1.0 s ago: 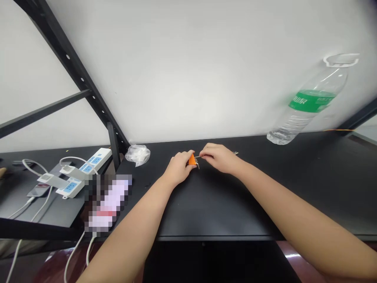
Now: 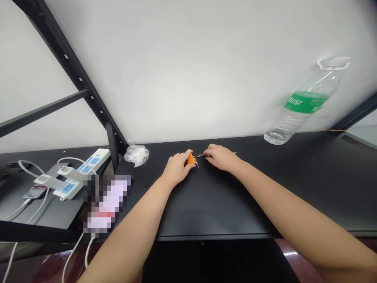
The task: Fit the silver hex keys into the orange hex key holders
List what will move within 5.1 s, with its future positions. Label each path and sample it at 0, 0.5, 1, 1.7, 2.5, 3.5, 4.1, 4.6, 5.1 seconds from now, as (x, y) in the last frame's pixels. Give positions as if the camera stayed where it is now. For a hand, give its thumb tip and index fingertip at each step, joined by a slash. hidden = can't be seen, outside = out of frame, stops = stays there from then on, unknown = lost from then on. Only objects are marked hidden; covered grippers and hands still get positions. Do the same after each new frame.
right hand: (208, 158)/(204, 158) (210, 159)/(211, 162) (206, 159)/(203, 160) (205, 156)/(199, 159) (202, 155)/(202, 158) (208, 154)/(204, 157) (207, 153)/(202, 157) (198, 155)/(201, 156) (209, 155)/(205, 154)

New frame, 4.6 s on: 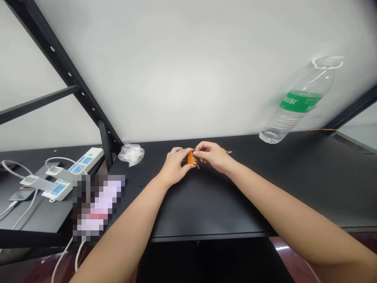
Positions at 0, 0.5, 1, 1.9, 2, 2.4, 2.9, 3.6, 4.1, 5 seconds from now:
orange hex key holder: (191, 159) (190, 159) (188, 160) (189, 161) (190, 161) (193, 162) (191, 164) (179, 155) (177, 150) (177, 150)
orange hex key holder: (223, 150) (223, 150) (223, 150) (223, 150) (223, 150) (223, 150) (221, 152) (196, 164) stops
left hand: (194, 167)/(195, 153) (192, 165)/(192, 149) (190, 166)/(190, 153) (191, 168)/(190, 154) (192, 168)/(191, 155) (195, 170)/(195, 157) (192, 171)/(192, 158) (178, 160)/(181, 152) (192, 171)/(196, 161) (197, 171)/(195, 172)
right hand: (193, 155)/(196, 156) (204, 154)/(201, 153) (203, 158)/(200, 158) (201, 155)/(196, 158) (201, 155)/(196, 159) (194, 156)/(196, 155) (222, 148)/(227, 145) (202, 167)/(197, 161) (199, 171)/(199, 170) (199, 168)/(196, 168)

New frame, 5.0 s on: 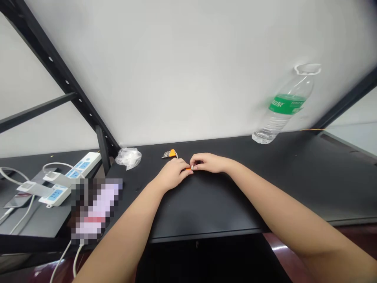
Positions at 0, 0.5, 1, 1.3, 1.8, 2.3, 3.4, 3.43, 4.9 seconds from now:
orange hex key holder: (190, 167) (185, 165) (186, 159) (187, 160) (187, 163) (187, 163) (187, 164) (187, 165) (182, 171)
left hand: (192, 172)/(190, 173) (185, 159)/(183, 163) (191, 167)/(187, 149) (192, 169)/(190, 154) (191, 170)/(190, 163) (191, 170)/(190, 164) (192, 169)/(189, 164) (191, 169)/(189, 164) (183, 176)/(182, 172)
right hand: (194, 169)/(192, 169) (188, 168)/(186, 166) (189, 166)/(193, 163) (188, 159)/(192, 163) (193, 163)/(186, 154) (187, 159)/(189, 161) (186, 155)/(191, 166) (186, 155)/(191, 165) (195, 172)/(201, 174)

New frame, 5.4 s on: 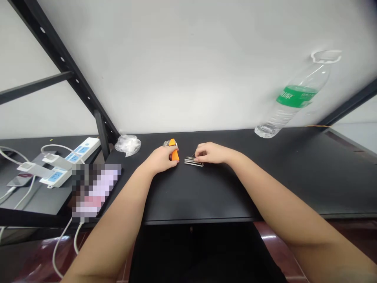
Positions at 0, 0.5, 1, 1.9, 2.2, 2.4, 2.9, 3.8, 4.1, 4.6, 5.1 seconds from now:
orange hex key holder: (175, 156) (175, 155) (177, 155) (177, 155) (177, 154) (177, 154) (177, 155) (185, 158) (189, 161) stops
bunch of silver hex keys: (193, 161) (194, 160) (194, 162) (195, 161) (195, 161) (195, 162) (195, 163) (200, 162) stops
left hand: (176, 161)/(180, 153) (178, 161)/(180, 152) (178, 161)/(180, 153) (179, 160)/(181, 152) (180, 160)/(181, 151) (179, 160)/(180, 151) (180, 160)/(181, 152) (189, 167)/(190, 157) (191, 170)/(194, 161) (191, 168)/(198, 157) (190, 166)/(195, 159)
right hand: (196, 160)/(199, 162) (200, 156)/(199, 157) (200, 161)/(199, 163) (202, 161)/(203, 162) (205, 159)/(203, 161) (205, 160)/(203, 162) (200, 160)/(197, 162) (201, 150)/(198, 147) (200, 152)/(193, 150) (200, 154)/(196, 154) (202, 164)/(199, 162)

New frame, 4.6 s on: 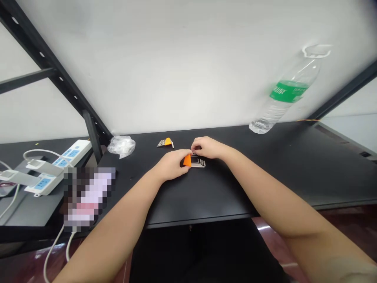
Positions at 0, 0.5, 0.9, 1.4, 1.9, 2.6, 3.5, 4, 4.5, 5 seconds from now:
orange hex key holder: (187, 160) (187, 160) (187, 160) (188, 160) (176, 148) stops
bunch of silver hex keys: (198, 163) (199, 164) (199, 164) (197, 164) (192, 153) (193, 148) (196, 150) stops
large silver hex key: hidden hidden hidden hidden hidden hidden (193, 140) (184, 140) stops
left hand: (188, 168)/(195, 156) (188, 166)/(192, 159) (188, 165)/(193, 158) (188, 166)/(192, 158) (180, 154)/(179, 144) (178, 156)/(177, 143) (179, 152)/(178, 142) stops
right hand: (197, 153)/(193, 154) (200, 164)/(197, 162) (205, 158)/(197, 161) (203, 171)/(201, 165) (197, 161)/(200, 156) (196, 154)/(190, 154) (192, 138)/(192, 136) (189, 137)/(193, 137) (189, 137)/(194, 140) (189, 136)/(196, 140)

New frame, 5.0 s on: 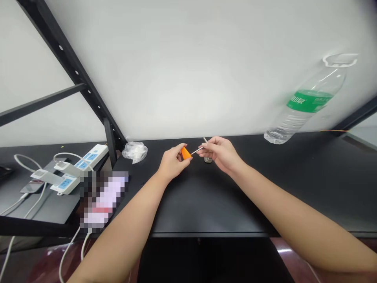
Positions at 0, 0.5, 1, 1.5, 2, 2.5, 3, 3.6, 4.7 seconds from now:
large silver hex key: (199, 149) (199, 150) (192, 154) (192, 160) stops
silver hex key: hidden hidden hidden hidden hidden (197, 151) (197, 153) (197, 153) (190, 157)
right hand: (202, 144)/(209, 148) (200, 145)/(207, 150) (196, 158)/(192, 158) (206, 158)/(198, 158) (210, 166)/(211, 168) (205, 155)/(206, 156) (205, 158)/(205, 158) (204, 153)/(206, 155) (214, 156)/(212, 157)

